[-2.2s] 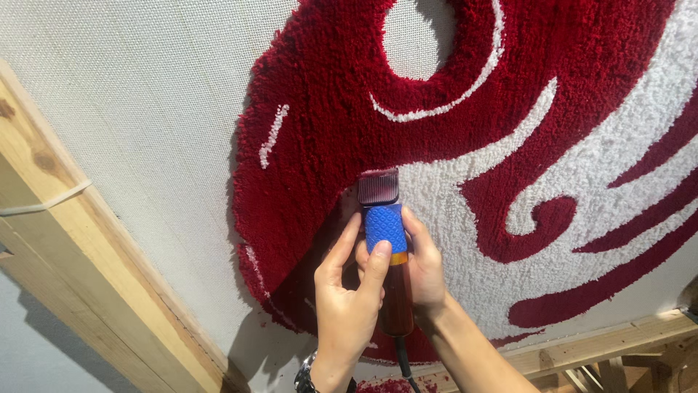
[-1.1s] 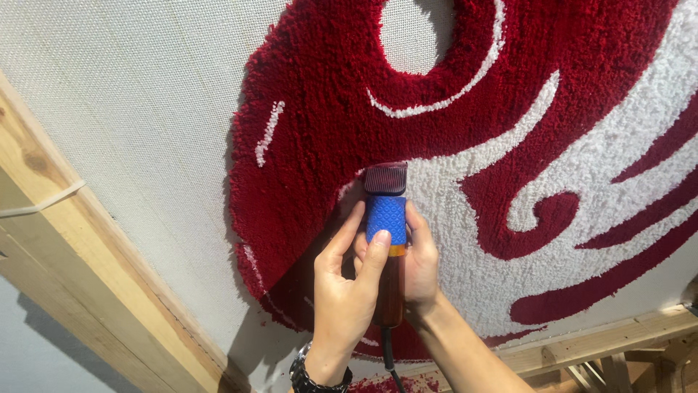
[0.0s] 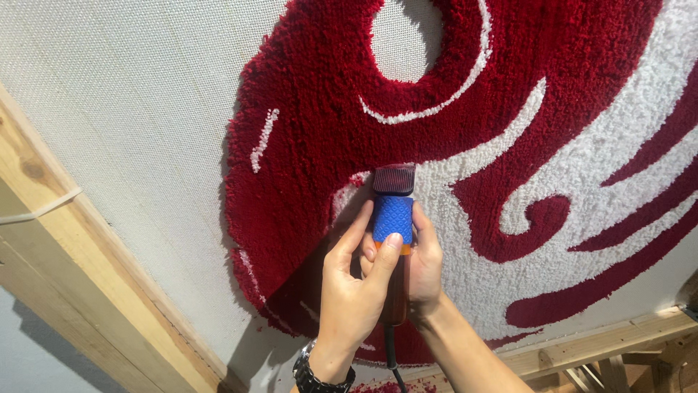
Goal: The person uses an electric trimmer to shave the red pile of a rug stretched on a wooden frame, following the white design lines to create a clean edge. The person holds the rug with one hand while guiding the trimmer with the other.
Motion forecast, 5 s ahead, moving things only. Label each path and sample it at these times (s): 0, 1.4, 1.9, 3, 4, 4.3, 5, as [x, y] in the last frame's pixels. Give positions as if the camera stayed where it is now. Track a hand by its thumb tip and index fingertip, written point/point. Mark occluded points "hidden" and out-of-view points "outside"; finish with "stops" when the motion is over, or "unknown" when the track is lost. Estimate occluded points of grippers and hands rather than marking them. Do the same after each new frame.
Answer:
electric trimmer with blue grip: [394, 240] [406, 236] [413, 235] [513, 233] [534, 188] [544, 184] [523, 175]
left hand: [396, 239]/[374, 202] [412, 238]/[390, 197] [419, 238]/[394, 195] [489, 216]/[500, 221] [512, 202]/[515, 188] [464, 256]/[446, 226] [355, 237]/[312, 188]
right hand: [416, 206]/[377, 256] [429, 205]/[391, 252] [434, 202]/[395, 252] [483, 241]/[490, 191] [541, 211]/[504, 156] [548, 209]/[513, 151] [528, 207]/[506, 148]

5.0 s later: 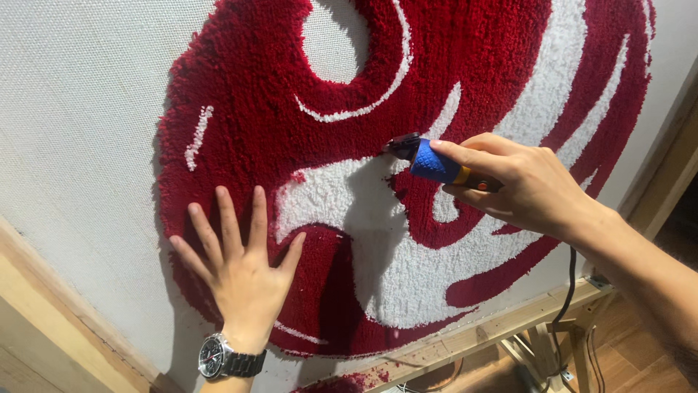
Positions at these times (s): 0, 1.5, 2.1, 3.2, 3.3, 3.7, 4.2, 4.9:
electric trimmer with blue grip: [453, 170] [441, 173] [437, 175] [445, 176] [444, 176] [437, 174] [441, 171] [435, 169]
left hand: [304, 235]/[259, 189] [317, 229]/[274, 181] stops
right hand: [459, 198]/[437, 146] [444, 198]/[422, 144] [438, 200]/[418, 145] [446, 201]/[426, 147] [445, 200]/[425, 146] [442, 199]/[415, 145] [444, 198]/[417, 141] [436, 195]/[410, 141]

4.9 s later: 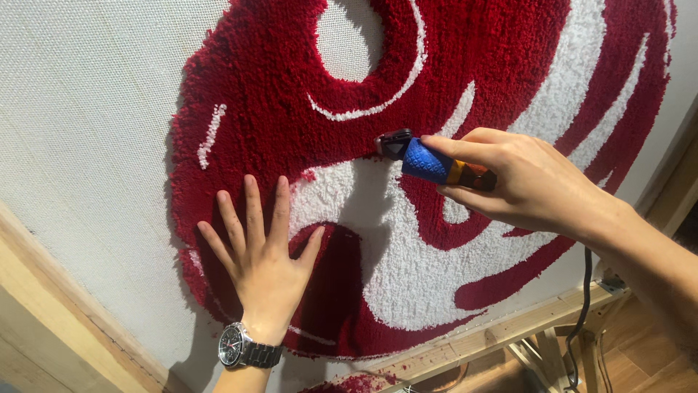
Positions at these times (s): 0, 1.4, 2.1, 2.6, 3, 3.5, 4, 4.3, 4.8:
electric trimmer with blue grip: [445, 169] [445, 169] [436, 170] [432, 171] [428, 172] [422, 173] [416, 175] [413, 174] [437, 168]
right hand: [446, 195]/[420, 140] [446, 197]/[420, 138] [437, 197]/[412, 139] [437, 196]/[410, 137] [430, 197]/[404, 141] [422, 198]/[396, 141] [415, 199]/[389, 144] [413, 202]/[387, 144] [442, 198]/[416, 132]

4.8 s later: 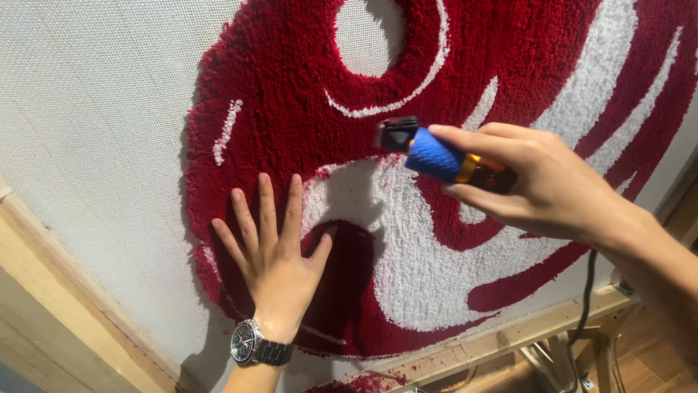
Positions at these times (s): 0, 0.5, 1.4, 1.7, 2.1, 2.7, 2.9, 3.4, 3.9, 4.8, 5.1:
electric trimmer with blue grip: [456, 166] [471, 174] [465, 171] [459, 171] [451, 175] [458, 177] [453, 178] [446, 178] [443, 179] [454, 177] [447, 178]
right hand: [461, 197]/[434, 129] [470, 203]/[448, 136] [461, 198]/[438, 134] [457, 198]/[436, 135] [450, 202]/[431, 138] [457, 203]/[438, 141] [452, 205]/[434, 140] [444, 205]/[424, 142] [439, 205]/[421, 144] [452, 207]/[432, 141] [448, 206]/[425, 141]

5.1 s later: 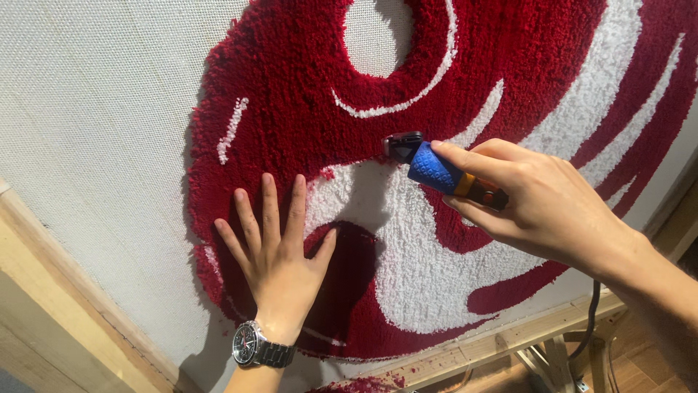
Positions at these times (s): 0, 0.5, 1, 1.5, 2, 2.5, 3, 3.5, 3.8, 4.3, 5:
electric trimmer with blue grip: [454, 179] [447, 179] [447, 179] [449, 179] [441, 180] [439, 180] [440, 179] [436, 178] [433, 178] [442, 176] [433, 177]
right hand: [454, 207]/[432, 142] [447, 207]/[426, 141] [454, 208]/[424, 142] [450, 206]/[426, 141] [446, 204]/[418, 143] [445, 206]/[415, 143] [441, 204]/[417, 142] [439, 203]/[411, 142] [442, 205]/[409, 142] [444, 202]/[415, 138] [437, 203]/[407, 142]

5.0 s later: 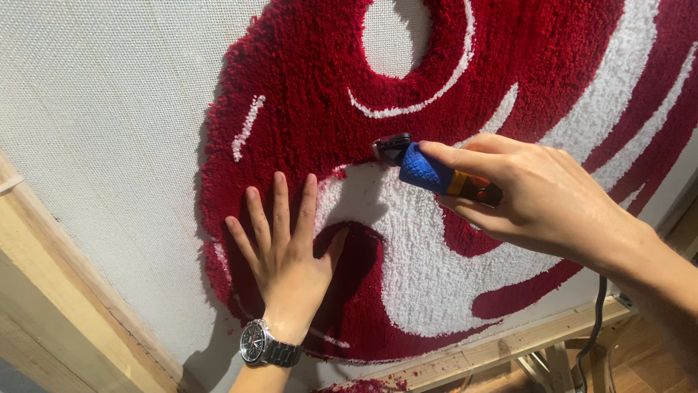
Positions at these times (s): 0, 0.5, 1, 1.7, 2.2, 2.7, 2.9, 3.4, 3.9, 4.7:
electric trimmer with blue grip: [446, 179] [470, 178] [453, 180] [448, 181] [445, 181] [441, 181] [444, 181] [441, 181] [439, 182] [431, 183]
left hand: [334, 242]/[309, 181] [341, 238]/[309, 180] [331, 241]/[308, 180] [312, 256]/[308, 181] [315, 254]/[309, 181] [303, 258]/[308, 182] [305, 259]/[308, 182] [306, 255]/[309, 183] [295, 262]/[308, 182] [291, 263]/[309, 182]
right hand: [449, 205]/[420, 143] [473, 209]/[443, 138] [459, 209]/[428, 141] [449, 208]/[423, 143] [446, 208]/[420, 144] [442, 209]/[415, 145] [449, 209]/[415, 146] [446, 208]/[413, 146] [444, 210]/[410, 146] [438, 210]/[406, 147]

